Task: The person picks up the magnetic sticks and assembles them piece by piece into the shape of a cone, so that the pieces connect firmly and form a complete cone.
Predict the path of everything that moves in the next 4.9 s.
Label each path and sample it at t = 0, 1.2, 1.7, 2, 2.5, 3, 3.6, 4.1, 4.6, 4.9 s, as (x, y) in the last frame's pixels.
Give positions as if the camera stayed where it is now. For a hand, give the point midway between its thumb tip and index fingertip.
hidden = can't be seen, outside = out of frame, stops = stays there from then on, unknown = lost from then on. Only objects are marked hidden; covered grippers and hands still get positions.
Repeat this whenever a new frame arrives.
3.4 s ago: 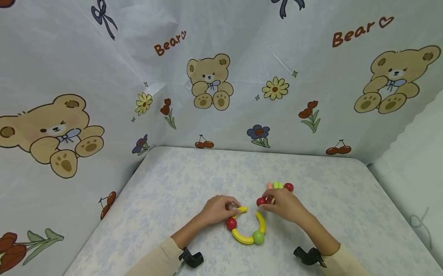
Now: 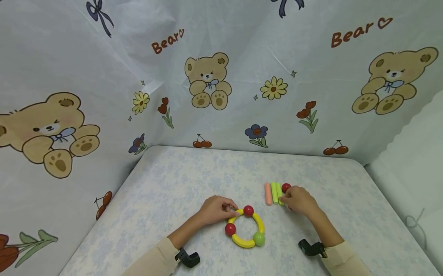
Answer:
light green magnetic stick: (280, 194) (285, 199) (277, 192) (272, 190) (264, 188) (255, 194) (251, 199) stops
left hand: (241, 214) (241, 214) (242, 214) (242, 214) (242, 214) (241, 214) (242, 214) (240, 218) stops
right hand: (287, 204) (291, 206) (282, 200) (275, 197) (266, 196) (257, 203) (256, 207) (255, 210) (256, 213) (259, 212)

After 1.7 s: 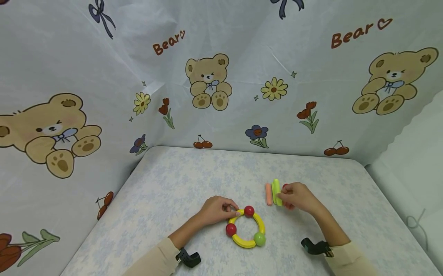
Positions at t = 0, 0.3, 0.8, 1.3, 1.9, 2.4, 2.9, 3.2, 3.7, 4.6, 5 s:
red magnetic ball: (249, 211) (249, 211) (249, 211) (249, 211) (249, 211) (249, 211) (249, 213) (252, 212) (255, 211) (261, 218) (259, 224)
light green magnetic stick: (278, 192) (272, 190) (264, 188) (255, 194) (252, 199) (252, 200) (253, 200) (254, 200) (259, 200) (266, 209) (264, 215)
left hand: (242, 214) (242, 214) (242, 214) (242, 214) (242, 214) (240, 218) (239, 223) (239, 221) (236, 216) (238, 207) (240, 206)
right hand: (283, 200) (275, 197) (267, 196) (258, 204) (256, 207) (256, 211) (257, 214) (259, 212) (261, 210) (268, 215) (266, 221)

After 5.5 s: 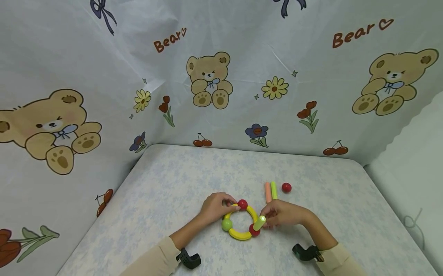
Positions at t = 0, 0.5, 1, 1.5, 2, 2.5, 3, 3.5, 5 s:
light green magnetic stick: (274, 191) (274, 191) (274, 191) (275, 192) (274, 191) (275, 189) (266, 186) (259, 186) (251, 194)
right hand: (265, 226) (277, 195) (282, 193) (279, 195) (278, 194) (279, 192) (269, 188) (262, 188) (254, 197)

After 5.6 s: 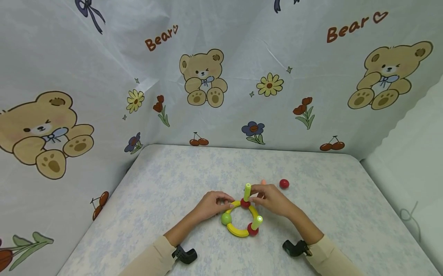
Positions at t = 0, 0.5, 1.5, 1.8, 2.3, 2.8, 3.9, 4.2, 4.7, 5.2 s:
red magnetic ball: (253, 229) (253, 229) (251, 229) (244, 228) (238, 227) (233, 225) (227, 219) stops
light green magnetic stick: (258, 223) (257, 223) (253, 223) (244, 221) (237, 220) (232, 217) (225, 209) stops
light green magnetic stick: (247, 192) (248, 193) (255, 193) (258, 195) (257, 198) (259, 202) (256, 214) stops
right hand: (250, 200) (253, 204) (260, 204) (263, 206) (262, 207) (263, 211) (263, 221) (265, 206) (270, 189) (268, 192)

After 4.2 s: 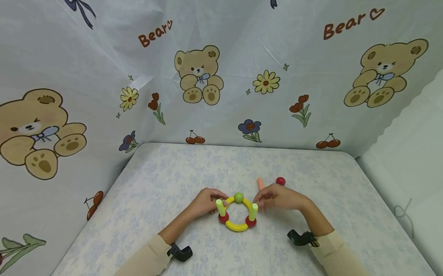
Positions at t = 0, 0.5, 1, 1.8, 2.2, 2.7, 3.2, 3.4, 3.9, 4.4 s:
pink magnetic stick: (260, 185) (260, 185) (261, 189) (262, 189) (259, 188) (254, 185) (246, 186) (244, 187) stops
right hand: (261, 205) (266, 188) (264, 191) (265, 188) (262, 187) (257, 184) (249, 187) (247, 188) (246, 189) (261, 179)

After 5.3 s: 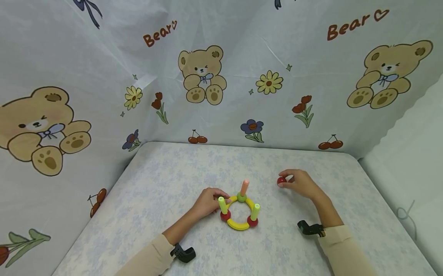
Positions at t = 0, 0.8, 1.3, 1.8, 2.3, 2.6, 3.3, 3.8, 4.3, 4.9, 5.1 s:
red magnetic ball: (282, 182) (278, 181) (274, 177) (268, 175) (260, 173) (254, 174) (248, 178) stops
left hand: (233, 201) (233, 201) (233, 201) (233, 201) (233, 201) (233, 201) (233, 201) (226, 195) (224, 206) (230, 204) (232, 203)
right hand: (282, 181) (280, 182) (276, 178) (271, 176) (263, 174) (258, 175) (252, 179) (251, 178) (252, 179) (251, 180) (250, 182)

